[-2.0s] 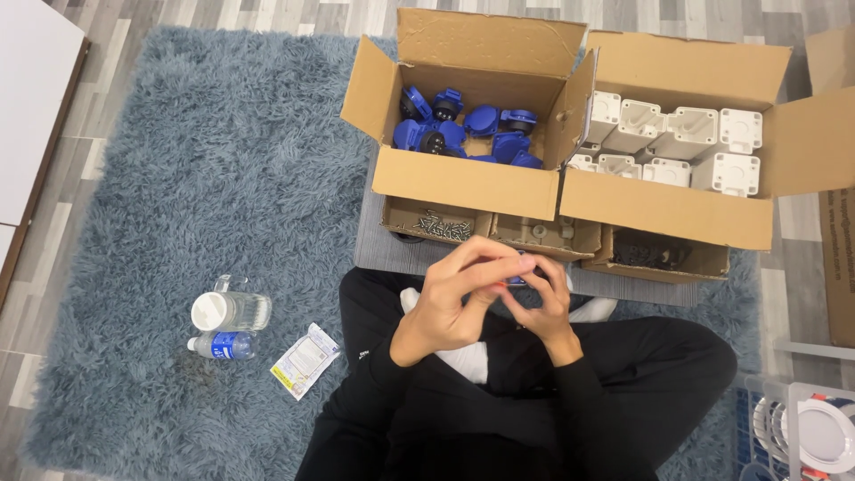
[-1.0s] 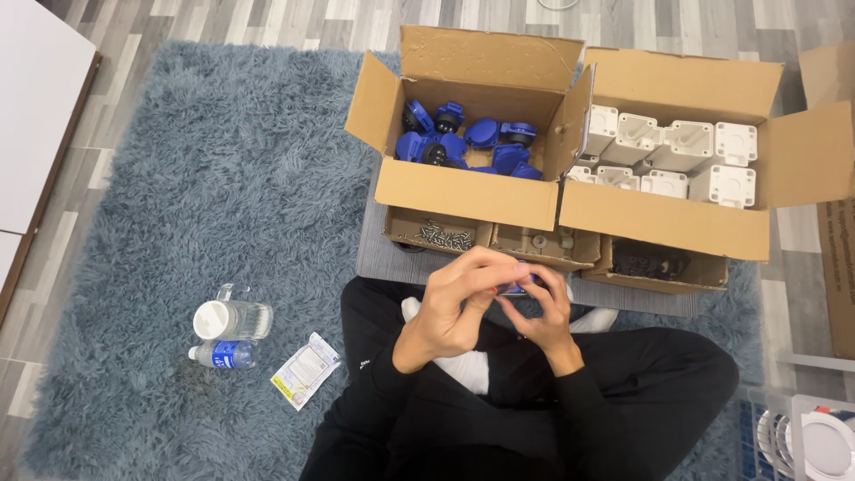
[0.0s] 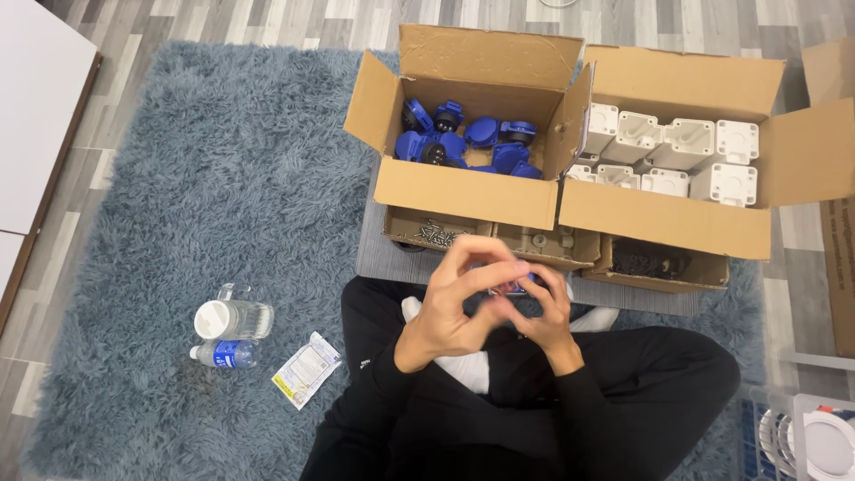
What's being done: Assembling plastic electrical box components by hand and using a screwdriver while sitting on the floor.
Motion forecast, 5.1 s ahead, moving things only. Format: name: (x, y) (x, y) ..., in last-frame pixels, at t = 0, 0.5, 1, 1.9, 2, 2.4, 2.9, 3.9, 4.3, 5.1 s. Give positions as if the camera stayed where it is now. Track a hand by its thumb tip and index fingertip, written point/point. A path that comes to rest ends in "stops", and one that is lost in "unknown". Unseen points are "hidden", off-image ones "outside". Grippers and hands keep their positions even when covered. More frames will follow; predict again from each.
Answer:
orange-handled screwdriver: (500, 287) (502, 294) (503, 297) (501, 290) (505, 295) (501, 291) (507, 289) (399, 258) (383, 231) (379, 245)
left hand: (513, 303)/(528, 264) (523, 305)/(527, 272) (524, 308)/(527, 273) (506, 297)/(528, 265) (519, 303)/(526, 273) (515, 305)/(530, 270) (525, 304)/(525, 265) (433, 271)/(366, 243) (404, 234)/(349, 222) (400, 246)/(344, 241)

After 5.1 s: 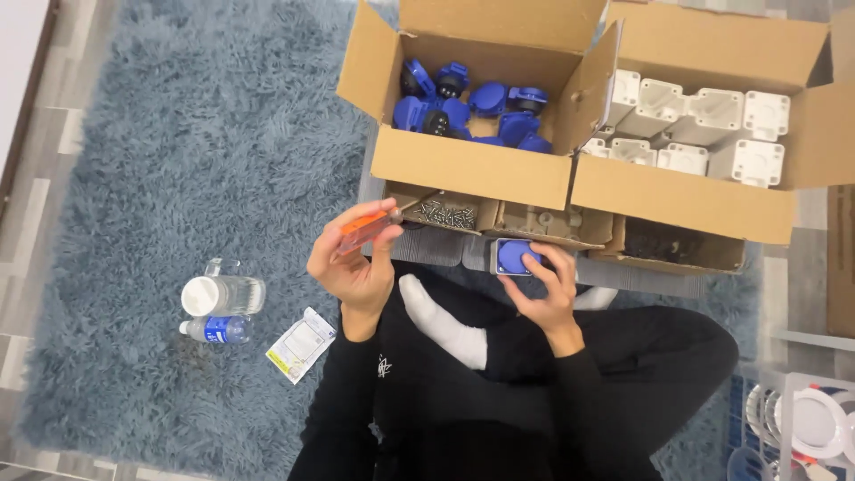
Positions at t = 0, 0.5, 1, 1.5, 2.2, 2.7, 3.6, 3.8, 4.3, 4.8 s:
orange-handled screwdriver: (374, 223) (369, 314) (402, 323) (407, 317) (417, 313) (421, 316) (392, 273) (399, 261) (434, 240) (483, 228)
white socket box with blue lid: (514, 258) (512, 251) (512, 251) (512, 251) (512, 251) (512, 251) (510, 242) (507, 242) (509, 254) (515, 252)
left hand: (397, 224)/(334, 221) (385, 331)/(296, 319) (416, 330)/(356, 310) (413, 324)/(353, 304) (423, 320)/(366, 298) (432, 319)/(374, 302) (410, 276)/(334, 251) (422, 264)/(350, 236) (459, 243)/(406, 206) (513, 238)/(480, 187)
right hand: (501, 273)/(523, 255) (507, 297)/(521, 268) (500, 315)/(499, 299) (515, 308)/(517, 301) (527, 300)/(522, 296) (527, 301)/(528, 296) (474, 248)/(510, 223) (479, 242)/(505, 226) (495, 266)/(506, 243) (497, 265)/(508, 242)

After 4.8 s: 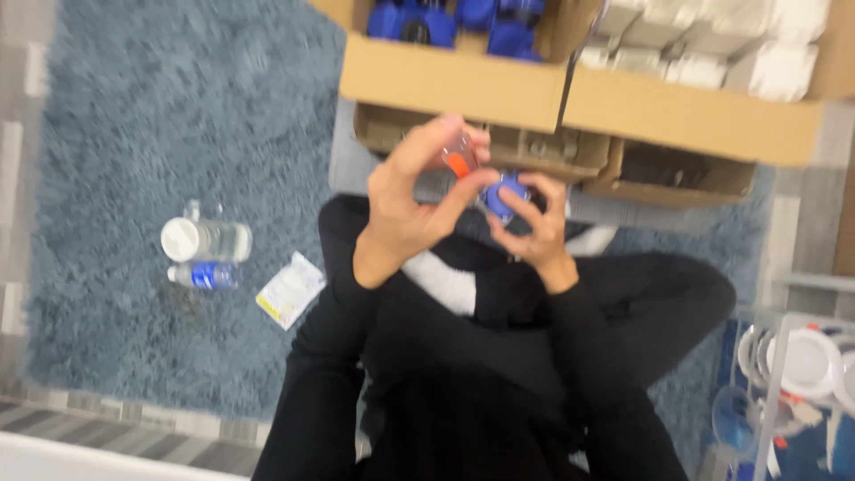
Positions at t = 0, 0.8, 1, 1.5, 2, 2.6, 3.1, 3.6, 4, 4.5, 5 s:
orange-handled screwdriver: (461, 160) (479, 180) (482, 189) (483, 184) (482, 185) (488, 188) (490, 192) (486, 200) (488, 199) (482, 197) (477, 193)
left hand: (495, 173)/(454, 110) (503, 190)/(515, 144) (457, 164)/(512, 150) (498, 197)/(518, 149) (503, 196)/(511, 146) (475, 175)/(524, 145) (478, 186)/(524, 156) (500, 210)/(525, 159) (476, 198)/(520, 163) (512, 220)/(516, 157) (502, 203)/(511, 152)

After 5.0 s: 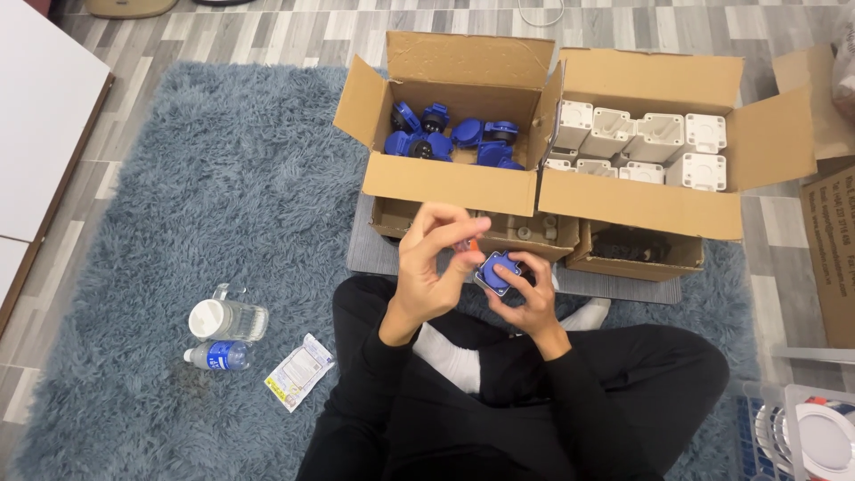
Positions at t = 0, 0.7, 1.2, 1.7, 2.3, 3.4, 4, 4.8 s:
left hand: (484, 252)/(489, 217) (465, 247)/(496, 224) (493, 254)/(494, 223) (492, 262)/(492, 220) (465, 248)/(495, 228) (488, 262)/(489, 226) (460, 254)/(483, 224) (484, 259)/(480, 223)

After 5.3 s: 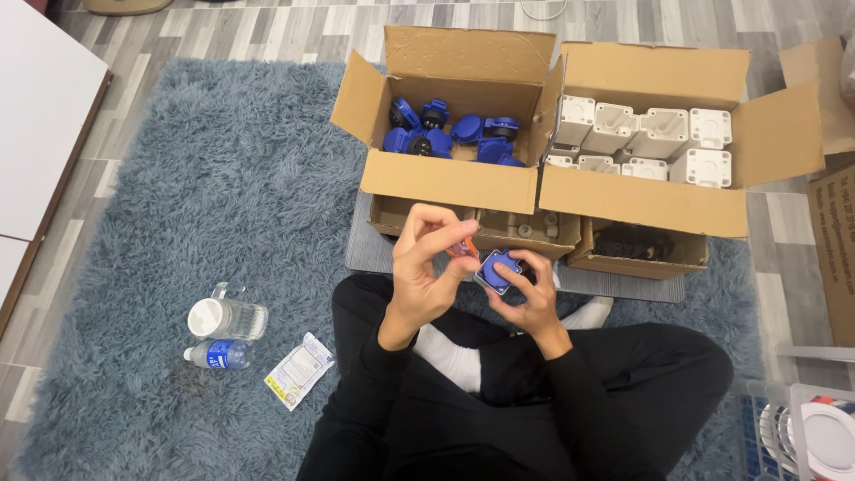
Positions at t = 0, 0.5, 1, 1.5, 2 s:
left hand: (480, 259)/(478, 222) (471, 263)/(480, 223) (453, 257)/(476, 225) (454, 250)/(483, 223) (445, 251)/(476, 226)

